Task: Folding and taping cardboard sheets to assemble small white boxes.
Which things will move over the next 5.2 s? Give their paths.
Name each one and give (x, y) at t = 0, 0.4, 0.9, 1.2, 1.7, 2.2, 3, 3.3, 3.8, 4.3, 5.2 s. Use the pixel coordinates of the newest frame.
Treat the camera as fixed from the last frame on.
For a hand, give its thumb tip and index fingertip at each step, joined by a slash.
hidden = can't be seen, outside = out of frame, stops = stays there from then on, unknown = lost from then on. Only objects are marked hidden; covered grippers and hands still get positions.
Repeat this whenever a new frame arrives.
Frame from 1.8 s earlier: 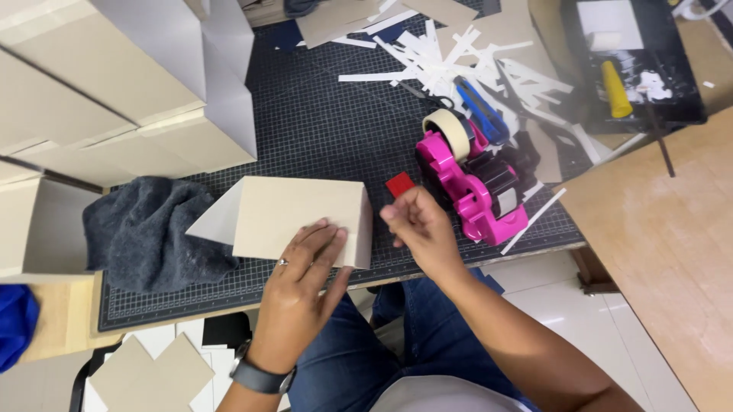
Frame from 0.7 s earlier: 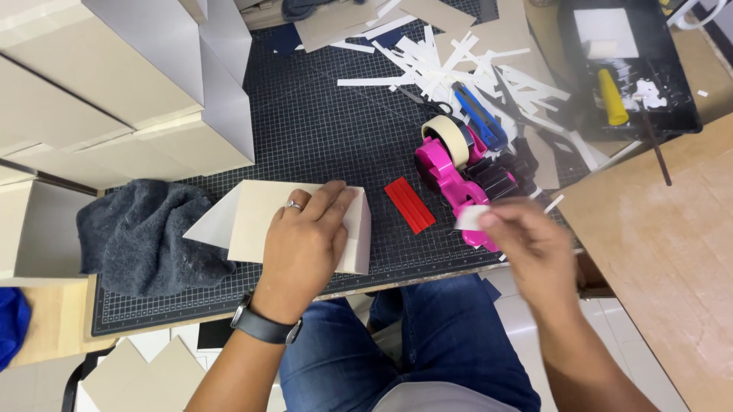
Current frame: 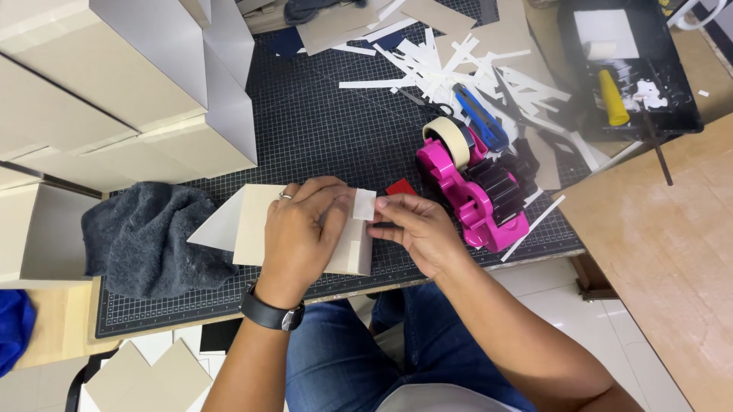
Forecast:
small piece of masking tape: hidden hidden hidden hidden hidden hidden hidden hidden hidden (508, 208) (394, 229)
left hand: (342, 198)/(353, 195) (349, 201)/(353, 195) (356, 187)/(348, 192) (354, 210)/(354, 197) (366, 204)/(357, 209) (365, 208)/(362, 206) (375, 240)/(363, 210) (351, 234)/(368, 218) (333, 240)/(345, 221) (338, 237)/(350, 222) (331, 230)/(342, 221)
right hand: (379, 204)/(372, 203) (377, 203)/(371, 204) (377, 201)/(372, 203) (373, 205)/(370, 205) (369, 205)/(365, 208) (369, 207)/(374, 211) (360, 205)/(364, 201) (395, 231)/(398, 232) (525, 150)/(503, 153) (501, 140)/(508, 144) (411, 237)/(402, 230)

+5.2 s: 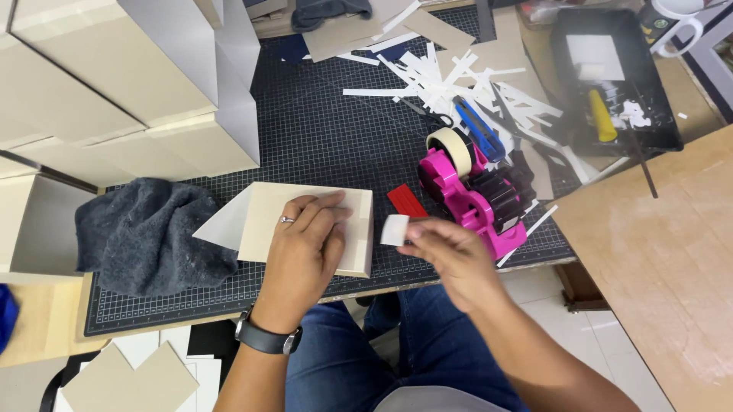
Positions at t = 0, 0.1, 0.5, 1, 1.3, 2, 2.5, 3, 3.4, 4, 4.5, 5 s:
red plastic squeegee: (407, 203) (407, 203) (407, 203) (407, 203) (407, 203) (407, 203) (407, 203) (401, 209) (407, 205) (359, 213) (351, 263) (383, 217)
small piece of masking tape: (395, 230) (378, 230) (369, 229) (369, 230) (369, 230) (368, 229) hidden hidden hidden hidden hidden hidden
left hand: (339, 225)/(350, 218) (338, 226)/(349, 218) (347, 228)/(348, 217) (355, 234)/(350, 216) (359, 219)/(347, 216) (370, 233)/(352, 218) (367, 245)/(351, 218) (368, 238)/(351, 214) (344, 278)/(344, 214) (351, 253)/(340, 215) (359, 249)/(344, 217) (362, 256)/(348, 219)
right hand: (415, 236)/(406, 230) (395, 234)/(385, 228) (382, 230)/(373, 228) (380, 230)/(372, 228) (382, 229)/(374, 228) (368, 229)/(370, 234) (370, 212)/(381, 209) (403, 230)/(406, 203) (419, 216)/(410, 187) (369, 224)/(353, 193) (364, 273)/(343, 250) (382, 223)/(386, 213)

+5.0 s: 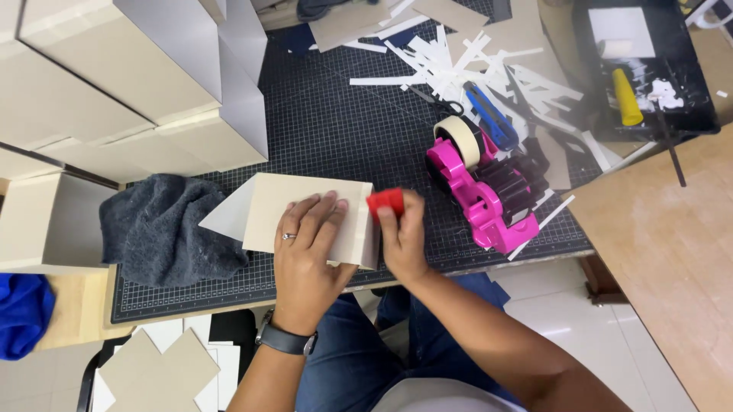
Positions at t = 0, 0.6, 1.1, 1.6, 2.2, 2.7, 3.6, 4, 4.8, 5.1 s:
red plastic squeegee: (386, 203) (375, 253) (378, 243) (375, 255) (380, 230) (405, 192) (419, 213) stops
left hand: (363, 242)/(347, 205) (363, 240)/(348, 204) (360, 239)/(350, 205) (357, 239)/(349, 203) (358, 239)/(348, 208) (361, 244)/(348, 203) (295, 274)/(323, 259) (308, 295)/(332, 272) (295, 308)/(323, 284) (285, 297)/(315, 276)
right hand: (385, 209)/(389, 199) (370, 259)/(374, 250) (375, 250)/(378, 243) (372, 257)/(377, 250) (375, 237)/(380, 233) (404, 192)/(412, 178) (340, 271)/(353, 254) (339, 273)/(363, 243) (332, 278)/(337, 245) (334, 285)/(332, 263)

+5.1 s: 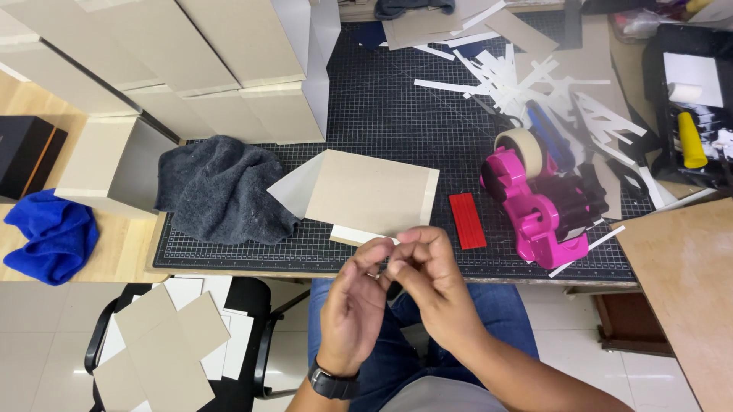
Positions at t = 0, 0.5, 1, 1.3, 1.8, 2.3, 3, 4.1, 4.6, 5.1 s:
cream cardboard box: (366, 197) (366, 197) (370, 195) (386, 187) (387, 186) (377, 178) (384, 180) (376, 181) (368, 183) (371, 185)
thin glue brush: (727, 179) (727, 179) (727, 179) (727, 179) (727, 179) (727, 179) outside outside (593, 258) (502, 298)
left hand: (351, 266)/(384, 252) (290, 208)/(261, 164) (383, 279)/(345, 239) (405, 272)/(394, 226) (448, 224)/(444, 193) (441, 174)/(426, 174) (445, 167)/(423, 174) (449, 159)/(439, 162) (446, 157)/(439, 166) (453, 159)/(434, 173)
right hand: (396, 265)/(400, 244) (428, 307)/(441, 266) (427, 187)/(438, 155) (417, 258)/(421, 232) (440, 224)/(437, 215) outside outside outside (600, 252)/(554, 244) (489, 299)/(472, 283)

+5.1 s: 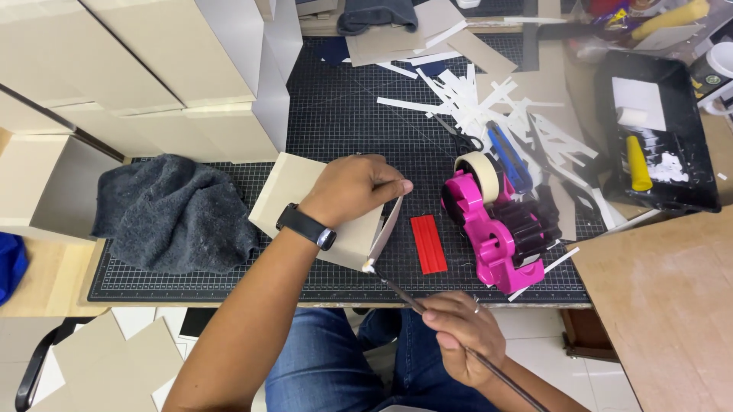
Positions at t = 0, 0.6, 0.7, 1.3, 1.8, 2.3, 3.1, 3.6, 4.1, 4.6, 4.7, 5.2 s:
thin glue brush: (456, 338) (476, 274) (487, 277) (493, 238) (491, 237) (468, 294) (493, 226) (483, 258) (468, 279) (484, 240) (489, 244) (701, 218)
left hand: (410, 185)/(393, 198) (414, 171)/(399, 195) (416, 166)/(395, 198) (416, 153)/(391, 201) (414, 146)/(396, 197) (404, 156)/(408, 199) (410, 149)/(406, 193) (411, 148)/(401, 193) (407, 147)/(411, 194) (408, 150)/(406, 193) (410, 150)/(403, 194) (408, 169)/(411, 207)
right hand: (444, 337)/(428, 318) (464, 267)/(447, 252) (477, 271)/(456, 255) (488, 233)/(467, 221) (486, 232)/(468, 221) (463, 300)/(454, 282) (497, 225)/(475, 214) (478, 259)/(462, 241) (464, 283)/(446, 264) (484, 240)/(462, 225) (490, 245)/(468, 228) (685, 198)/(685, 194)

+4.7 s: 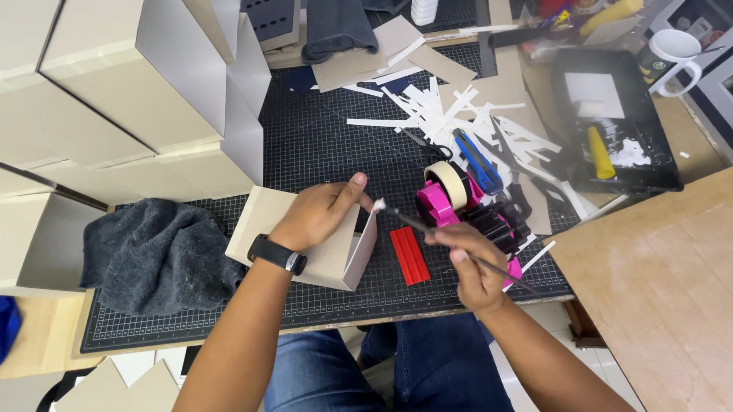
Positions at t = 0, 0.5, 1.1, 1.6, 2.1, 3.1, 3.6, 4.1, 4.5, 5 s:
cream cardboard box: (302, 238) (303, 241) (309, 252) (302, 256) (304, 256) (317, 232) (317, 232) (317, 232) (316, 230) (317, 221)
thin glue brush: (456, 248) (650, 200) (632, 196) (620, 194) stops
dark grey cloth: (159, 255) (159, 255) (159, 255) (159, 255) (159, 255) (159, 255) (158, 254) (141, 266) stops
left hand: (365, 170)/(370, 210) (366, 188)/(378, 222) (389, 239)/(396, 243) (362, 228)/(371, 209) (363, 226)/(377, 213) (192, 215)/(203, 189) (184, 286)/(202, 267) (196, 275)/(195, 259) (325, 293)/(307, 245) (328, 276)/(319, 238)
right hand: (456, 250)/(433, 236) (634, 182)/(634, 178) (642, 201)/(680, 199) (374, 352)/(333, 298) (362, 353)/(348, 328) (329, 365)/(329, 347) (221, 308)/(220, 292) (342, 382)/(342, 380) (377, 285)/(383, 245) (372, 249)/(376, 218)

